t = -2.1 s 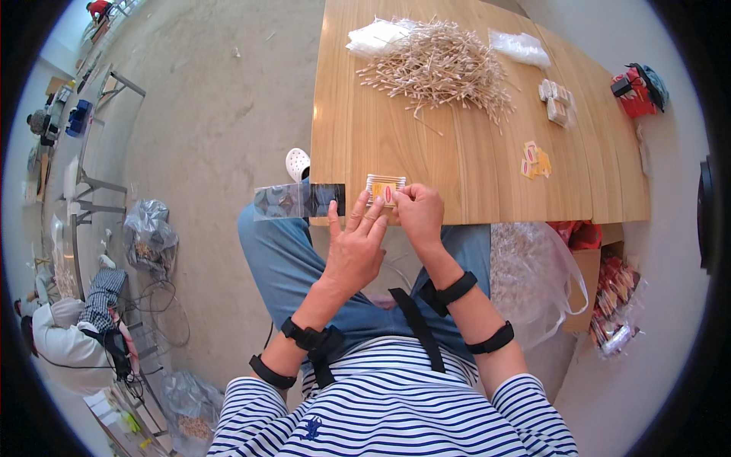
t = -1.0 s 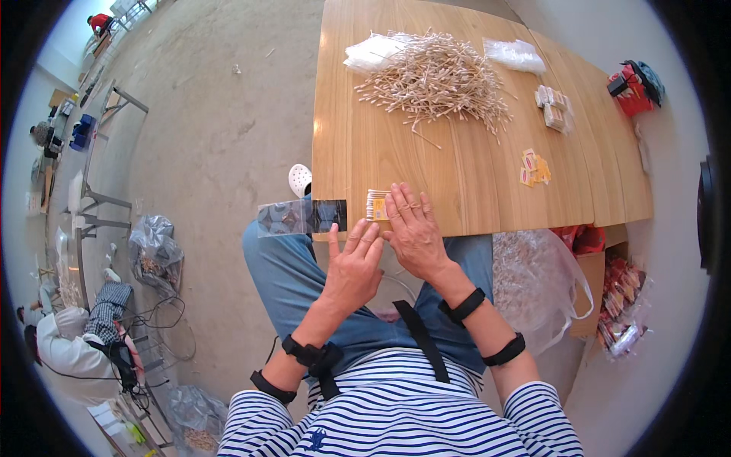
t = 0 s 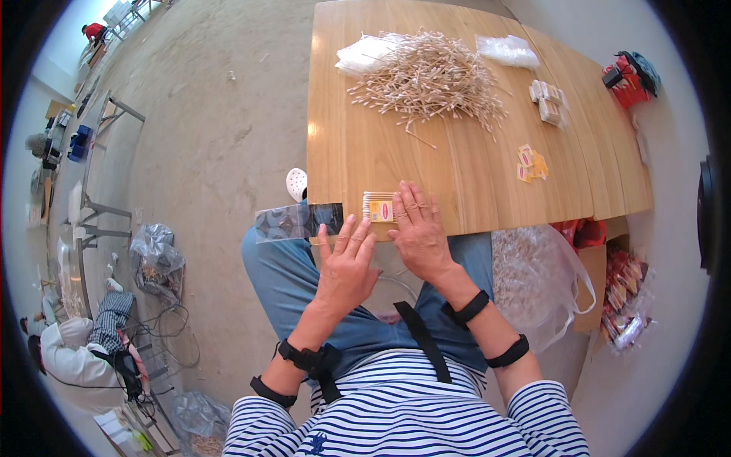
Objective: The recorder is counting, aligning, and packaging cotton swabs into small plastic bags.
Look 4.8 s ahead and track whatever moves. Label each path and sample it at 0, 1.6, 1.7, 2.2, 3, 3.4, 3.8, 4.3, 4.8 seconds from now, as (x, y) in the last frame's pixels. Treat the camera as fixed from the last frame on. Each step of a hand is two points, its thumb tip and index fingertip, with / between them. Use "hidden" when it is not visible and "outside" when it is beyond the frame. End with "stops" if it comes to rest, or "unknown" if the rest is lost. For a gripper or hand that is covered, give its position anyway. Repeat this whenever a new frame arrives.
bundle of cotton swabs with yellow label: (382, 208) (379, 204) (379, 205) (377, 205) (376, 203) (376, 204) (375, 205) (374, 205) (366, 209)
left hand: (377, 272)/(374, 234) (372, 274)/(372, 219) (371, 275)/(371, 219) (372, 276)/(366, 223) (382, 271)/(373, 222) (384, 226)/(368, 187) (357, 189)/(367, 173) (355, 187)/(366, 172) (300, 249)/(295, 245)
right hand: (389, 236)/(395, 196) (387, 253)/(384, 187) (387, 253)/(384, 187) (382, 246)/(384, 186) (380, 227)/(384, 185) (381, 224)/(385, 185) (381, 226)/(384, 186) (377, 226)/(382, 185) (362, 247)/(373, 190)

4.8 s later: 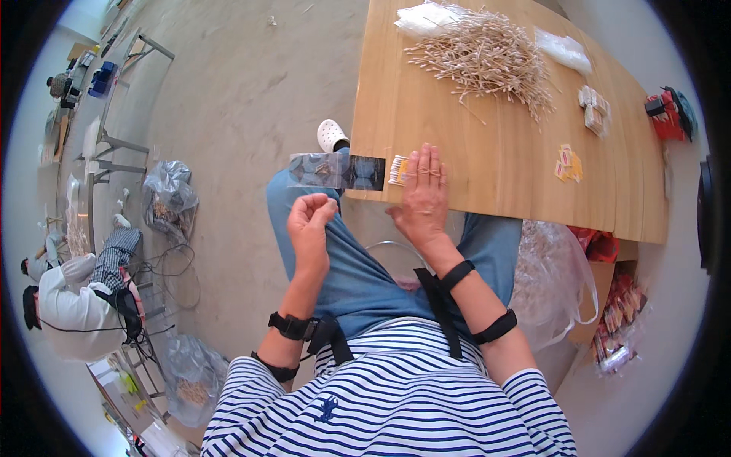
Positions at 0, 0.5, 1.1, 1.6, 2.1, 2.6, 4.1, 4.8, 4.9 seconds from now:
bundle of cotton swabs with yellow label: (404, 171) (373, 172) (359, 174) (358, 174) (357, 174) hidden hidden hidden hidden
left hand: (331, 200)/(326, 195) (329, 166)/(324, 166) (337, 166)/(328, 161) (334, 170)/(332, 168) (332, 169)/(328, 167) (330, 169)/(329, 169) (325, 175)/(327, 181) stops
right hand: (392, 208)/(416, 153) (369, 211)/(384, 152) (360, 209)/(368, 153) unknown

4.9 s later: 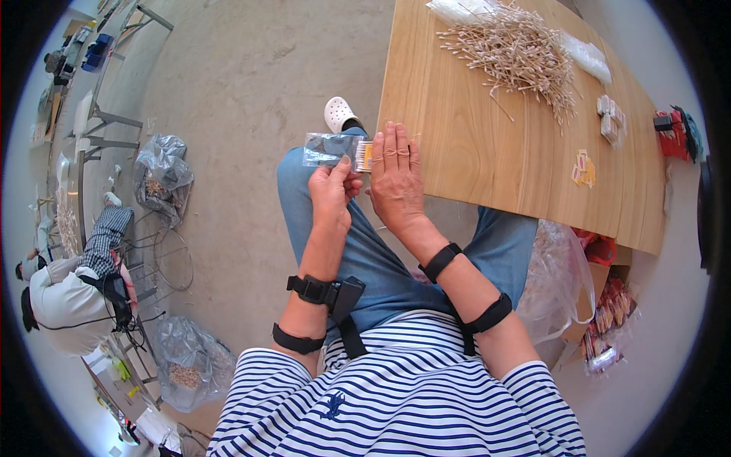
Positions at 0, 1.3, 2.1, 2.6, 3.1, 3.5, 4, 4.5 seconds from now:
small clear plastic bag: (331, 151) (324, 150) (320, 146) (312, 141) (312, 143) (335, 150) stops
left hand: (346, 157)/(348, 163) (353, 147)/(350, 142) (355, 142)/(356, 136) (345, 138)/(348, 129) (352, 138)/(352, 131) (345, 181)/(335, 173) (349, 149)/(346, 147) (365, 146)/(357, 142)

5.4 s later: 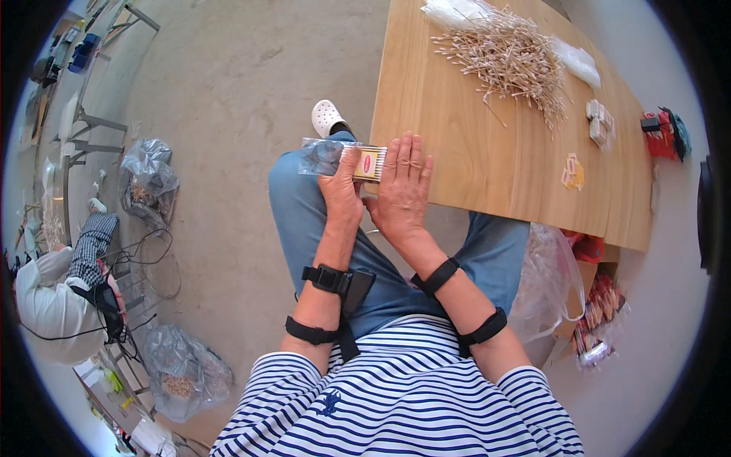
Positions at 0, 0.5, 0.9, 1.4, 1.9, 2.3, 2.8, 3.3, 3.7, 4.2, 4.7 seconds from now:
wooden cotton swab: (495, 114) (495, 114) (495, 114) (495, 114) (495, 114) (495, 114) (495, 114) (495, 114) (495, 114) (489, 109) (458, 140)
left hand: (355, 149)/(346, 147) (354, 149)/(348, 146) (353, 149)/(348, 145) (353, 149)/(350, 146) (344, 164)/(345, 154) (352, 159)/(345, 151) (350, 159)/(351, 154) (325, 149)/(335, 146) (323, 149)/(336, 147) (364, 203)/(360, 199) (438, 197)/(444, 164)

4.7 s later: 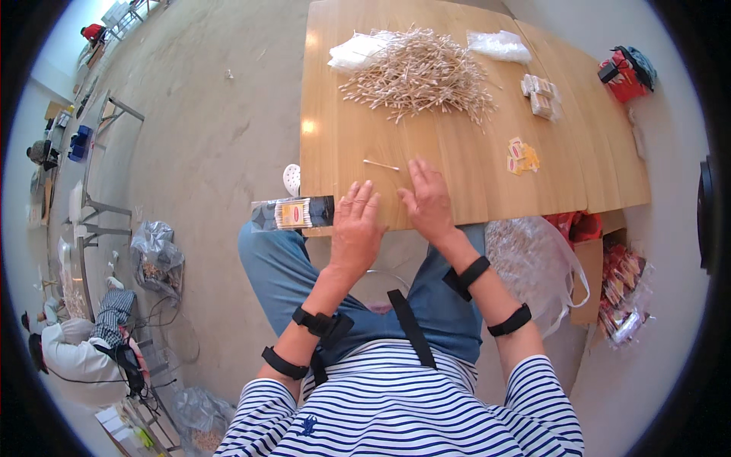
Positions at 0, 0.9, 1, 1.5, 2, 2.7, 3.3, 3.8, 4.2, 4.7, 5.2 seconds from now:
wooden cotton swab: hidden hidden hidden hidden hidden (378, 137) (378, 137) (378, 137) (377, 138) (375, 152) (366, 162)
left hand: (381, 227)/(375, 196) (397, 212)/(380, 173) (398, 210)/(382, 172) (397, 208)/(383, 173) (399, 208)/(384, 174) (399, 207)/(384, 173) (399, 209)/(384, 175) (400, 208)/(384, 171) (398, 210)/(387, 179) stops
right hand: (397, 196)/(409, 163) (429, 118)/(428, 115) (420, 140)/(418, 128) (425, 174)/(427, 147) (417, 150)/(422, 128) (423, 170)/(420, 161) (392, 163)/(393, 161) (399, 170)/(396, 171) (391, 147)/(390, 142) (387, 158)/(384, 153) (370, 163)/(372, 159)

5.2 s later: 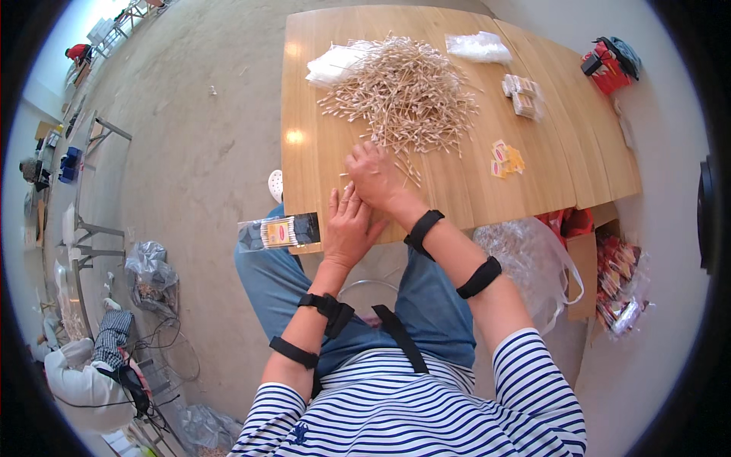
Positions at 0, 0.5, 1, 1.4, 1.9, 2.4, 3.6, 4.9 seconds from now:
wooden cotton swab: (348, 174) (376, 175) (376, 175) (376, 175) hidden hidden hidden hidden
small bunch of cotton swabs: (409, 174) (406, 179) (405, 183) (396, 174) (374, 189) (365, 191) (363, 192) (360, 194)
pair of cotton swabs: hidden hidden hidden hidden hidden (415, 173) (372, 171) (367, 191)
right hand: (352, 175)/(354, 170) (417, 179)/(418, 173) (406, 191)/(409, 189) (402, 183)/(399, 175) (379, 196)/(374, 188) (416, 164)/(420, 162) (390, 177)/(392, 175) (379, 188)/(379, 185)

